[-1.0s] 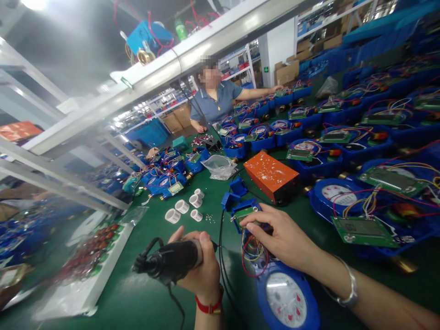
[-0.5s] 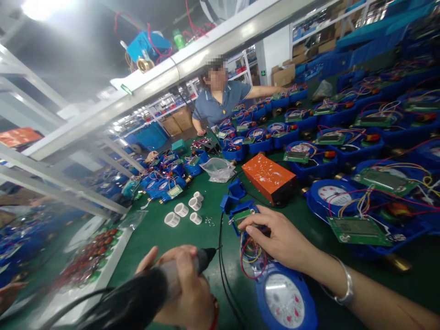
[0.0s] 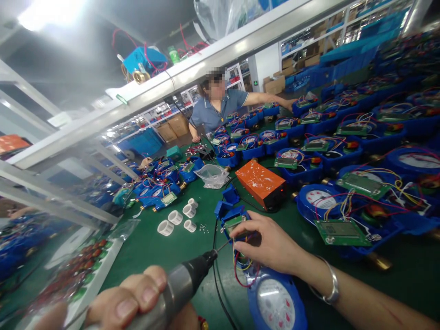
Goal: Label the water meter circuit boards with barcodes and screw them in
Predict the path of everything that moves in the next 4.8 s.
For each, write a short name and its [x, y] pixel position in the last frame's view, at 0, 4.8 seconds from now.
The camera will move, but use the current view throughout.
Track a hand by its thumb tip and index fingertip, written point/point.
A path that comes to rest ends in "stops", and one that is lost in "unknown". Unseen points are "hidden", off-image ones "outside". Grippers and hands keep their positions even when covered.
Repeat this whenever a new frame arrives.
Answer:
right hand: [237, 245]/[232, 240] [243, 228]/[231, 230]

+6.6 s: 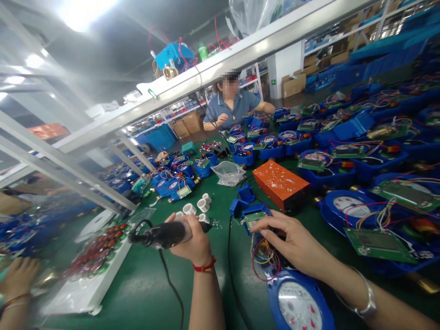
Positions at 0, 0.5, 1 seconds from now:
electric screwdriver: [172, 234] [170, 237] [188, 295]
left hand: [193, 211]/[176, 211] [190, 215]/[173, 215] [173, 301]/[140, 280]
right hand: [261, 229]/[251, 232] [260, 229]/[253, 233] [257, 240]/[254, 237]

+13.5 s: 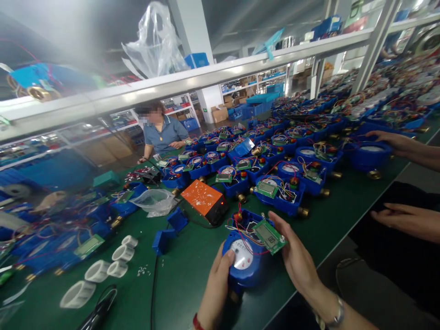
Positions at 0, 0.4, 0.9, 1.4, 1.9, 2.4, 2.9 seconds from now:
blue water meter: [249, 249] [203, 289] [183, 301] [198, 286] [206, 281] stops
green circuit board with display: [268, 236] [225, 272] [206, 281] [221, 284] [193, 278] [171, 277] [178, 273]
left hand: [231, 247]/[232, 236] [186, 274]/[194, 267] [169, 286]/[172, 278] [176, 268]/[182, 262] [189, 292]/[188, 293] [159, 286]/[154, 296] [167, 269]/[167, 274]
right hand: [286, 224]/[271, 216] [249, 296]/[241, 265] [218, 299]/[219, 269] [253, 243]/[247, 230] [218, 238]/[208, 236] [210, 241]/[205, 240] [215, 246]/[214, 247]

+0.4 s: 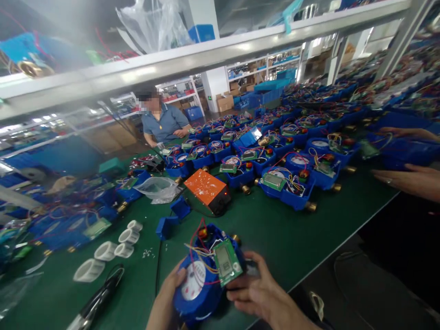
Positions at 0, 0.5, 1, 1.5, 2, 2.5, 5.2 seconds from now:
blue water meter: [205, 275] [185, 285] [200, 271] [208, 269] [208, 269] [210, 269] [213, 260]
green circuit board with display: [227, 261] [208, 269] [223, 272] [195, 266] [174, 264] [180, 261] [190, 287]
roll of white barcode labels: [129, 237] [129, 237] [129, 237] [129, 237] [129, 237] [129, 237] [121, 232]
left hand: [188, 261]/[197, 254] [172, 271]/[175, 263] [178, 255]/[185, 249] [191, 280]/[190, 280] [162, 272]/[157, 280] [169, 256]/[170, 260] [126, 230]/[123, 232]
right hand: [251, 287]/[243, 256] [220, 287]/[221, 257] [256, 235]/[251, 221] [221, 229]/[211, 226] [212, 231]/[207, 229] [218, 236]/[217, 237] unknown

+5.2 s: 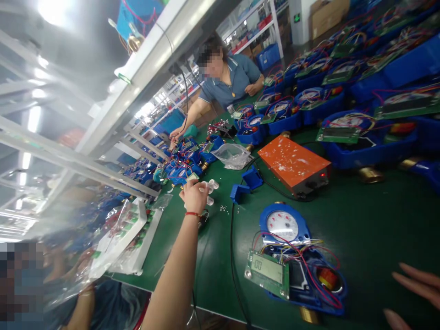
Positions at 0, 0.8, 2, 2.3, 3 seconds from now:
green circuit board with display: [267, 272] [267, 272] [264, 256] [265, 258] outside
roll of white barcode labels: [205, 188] outside outside outside outside
left hand: [208, 187]/[206, 188] outside [253, 253]/[243, 263] [253, 253]/[245, 263] outside

